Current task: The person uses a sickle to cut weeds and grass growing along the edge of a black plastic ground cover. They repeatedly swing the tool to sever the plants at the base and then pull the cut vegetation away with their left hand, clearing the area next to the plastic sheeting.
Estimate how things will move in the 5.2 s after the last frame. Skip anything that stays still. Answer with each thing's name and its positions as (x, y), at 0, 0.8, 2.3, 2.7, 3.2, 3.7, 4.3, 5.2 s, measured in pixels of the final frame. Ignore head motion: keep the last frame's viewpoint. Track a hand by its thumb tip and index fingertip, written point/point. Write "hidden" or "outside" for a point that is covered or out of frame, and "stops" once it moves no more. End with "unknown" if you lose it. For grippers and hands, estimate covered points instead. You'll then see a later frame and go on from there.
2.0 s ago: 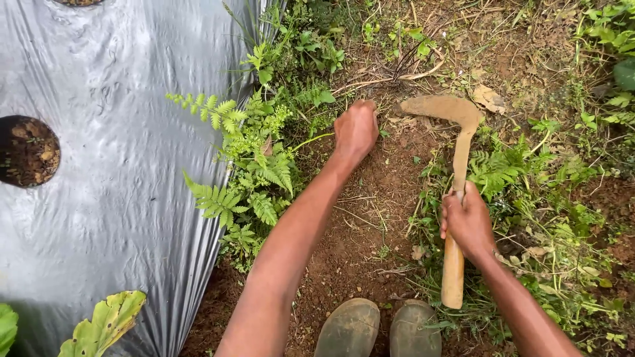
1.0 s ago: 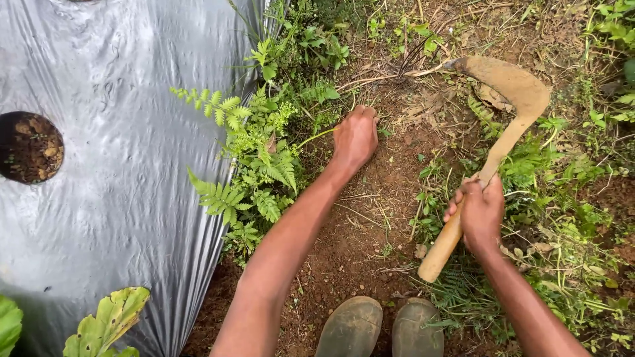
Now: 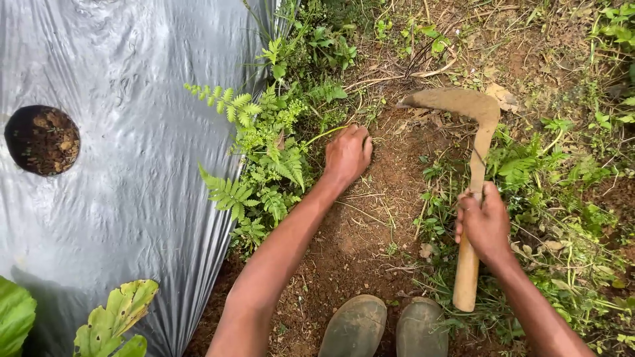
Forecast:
sickle with wooden handle: (478, 167) (442, 166) (467, 155) (449, 159) (473, 159) (458, 184) (471, 180) (504, 191)
left hand: (366, 140)/(367, 139) (368, 117)/(367, 108) (361, 132)/(365, 132) (365, 140)/(370, 138) (372, 159)/(375, 151) (376, 170)/(376, 158) (395, 192)/(394, 163) (442, 223)/(437, 188)
right hand: (466, 197)/(464, 193) (436, 195)/(434, 185) (453, 181)/(451, 176) (448, 188)/(447, 181) (465, 182)/(461, 185) (459, 212)/(461, 207) (467, 207)/(470, 206) (493, 232)/(498, 247)

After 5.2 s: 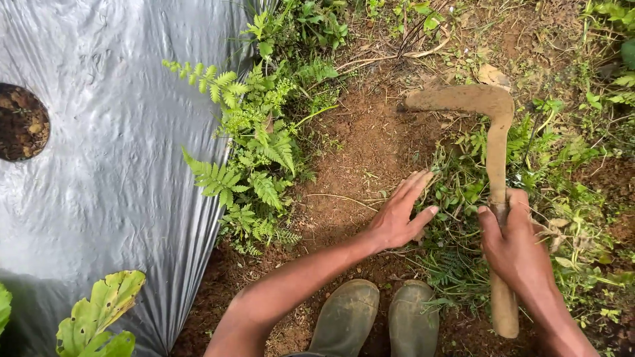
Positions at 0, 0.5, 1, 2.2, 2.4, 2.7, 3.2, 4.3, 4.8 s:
sickle with wooden handle: (497, 174) (492, 168) (504, 168) (504, 172) (509, 175) (510, 175) (518, 176) (431, 161) (402, 151)
clump of green ferns and weeds: (249, 144) (249, 144) (249, 144) (249, 144) (249, 144) (249, 144) (249, 144) (243, 152) (235, 155)
left hand: (435, 208)/(430, 173) (472, 208)/(471, 180) (392, 134)/(373, 117) (374, 131)/(369, 129) (365, 129)/(374, 129) (399, 137)/(385, 124) (385, 134)/(384, 148) (273, 139)/(276, 97) (265, 146)/(262, 100)
right hand: (486, 215)/(490, 230) (478, 207)/(481, 197) (486, 205)/(490, 201) (484, 211)/(489, 205) (489, 213)/(494, 211) (491, 212)/(495, 209) (497, 214)/(501, 207) (426, 187)/(425, 175) (391, 178)/(393, 167)

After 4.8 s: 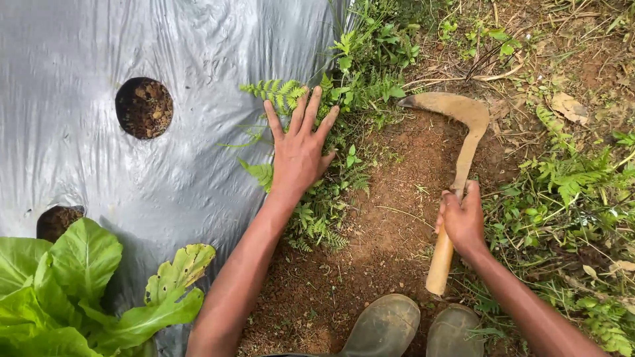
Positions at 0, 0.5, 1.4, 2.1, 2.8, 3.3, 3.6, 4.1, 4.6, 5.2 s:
sickle with wooden handle: (462, 171) (453, 169) (455, 177) (461, 187) (440, 177) (461, 141) (420, 188) (431, 176) (488, 157) (480, 177)
right hand: (448, 195)/(451, 186) (435, 193)/(438, 185) (446, 202)/(447, 192) (464, 222)/(465, 213) (440, 198)/(446, 182) (444, 169)/(446, 161) (421, 211)/(423, 202) (429, 198)/(431, 191) (482, 182)/(482, 179) (486, 206)/(484, 203)

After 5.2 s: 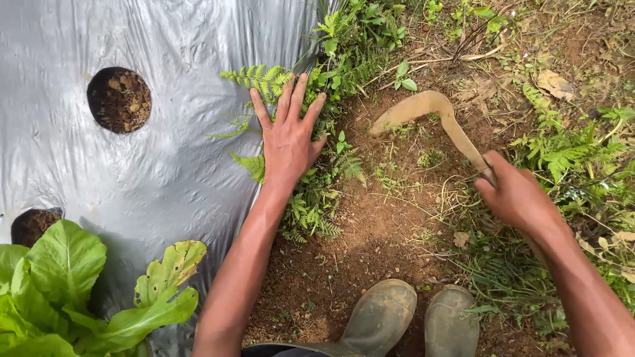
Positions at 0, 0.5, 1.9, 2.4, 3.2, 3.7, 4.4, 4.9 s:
sickle with wooden handle: (472, 157) (475, 189) (537, 167) (539, 167) (510, 152) (445, 126) (430, 150) (434, 151)
clump of green ferns and weeds: (293, 147) (295, 148) (306, 140) stops
left hand: (324, 138)/(324, 95) (335, 143)/(330, 100) (487, 208)/(483, 171) (461, 178)/(449, 150) (414, 214)/(416, 199) (297, 262)/(299, 248) (377, 206)/(389, 184) (326, 137)/(315, 100)
right hand: (479, 185)/(477, 182) (487, 219)/(488, 204) (525, 204)/(524, 192) (524, 203)/(526, 189) (490, 189)/(492, 174) (420, 150)/(427, 144) (416, 181)/(419, 174) (424, 188)/(424, 176)

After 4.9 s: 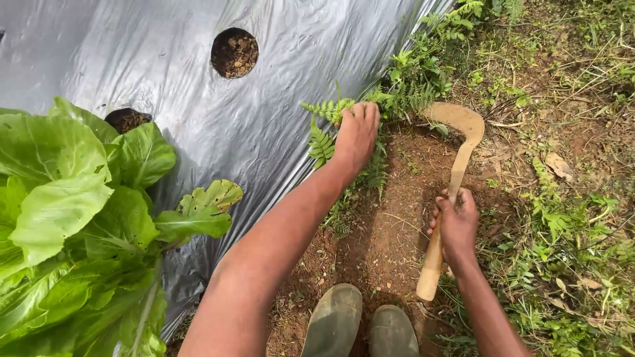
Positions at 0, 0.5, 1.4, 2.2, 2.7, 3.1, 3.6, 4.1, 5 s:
sickle with wooden handle: (457, 173) (442, 173) (426, 176) (444, 167) (446, 160) (439, 178) (463, 170) (458, 156) (447, 167)
clump of green ferns and weeds: (347, 144) (350, 159) (345, 160) (346, 157) (347, 158) (346, 158) (350, 153) (345, 154) (343, 156)
left hand: (368, 141)/(370, 109) (371, 146)/(365, 126) (359, 146)/(366, 145) (371, 137)/(360, 141) (365, 138)/(365, 140) (364, 143)/(364, 143) (374, 121)/(380, 110) (373, 131)/(372, 132) (368, 131)/(372, 135)
right hand: (441, 201)/(443, 192) (428, 202)/(430, 194) (421, 202)/(421, 201) (435, 195)/(436, 193) (433, 190)/(431, 189) (431, 205)/(428, 202) (446, 198)/(446, 195) (443, 182)/(443, 178) (434, 193)/(431, 188)

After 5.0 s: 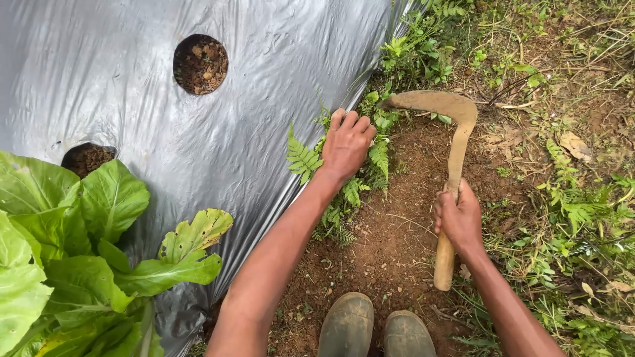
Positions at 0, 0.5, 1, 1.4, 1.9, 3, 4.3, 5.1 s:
sickle with wooden handle: (455, 167) (461, 164) (448, 156) (453, 176) (428, 198) (458, 173) (437, 183) (414, 209)
clump of green ferns and weeds: (339, 161) (340, 162) (340, 163) (341, 164) (334, 171) (335, 172) (333, 174) (333, 180)
left hand: (363, 131)/(368, 136) (362, 131)/(369, 136) (364, 133)/(369, 139) (366, 144)/(369, 141) (357, 155)/(366, 150) (356, 155)/(366, 152) (356, 162)/(366, 161) (353, 180)/(364, 178)
right hand: (443, 196)/(439, 191) (447, 194)/(445, 191) (439, 186)/(435, 180) (446, 203)/(442, 197) (432, 222)/(424, 212) (440, 201)/(440, 199) (427, 212)/(424, 211) (413, 230)/(408, 226)

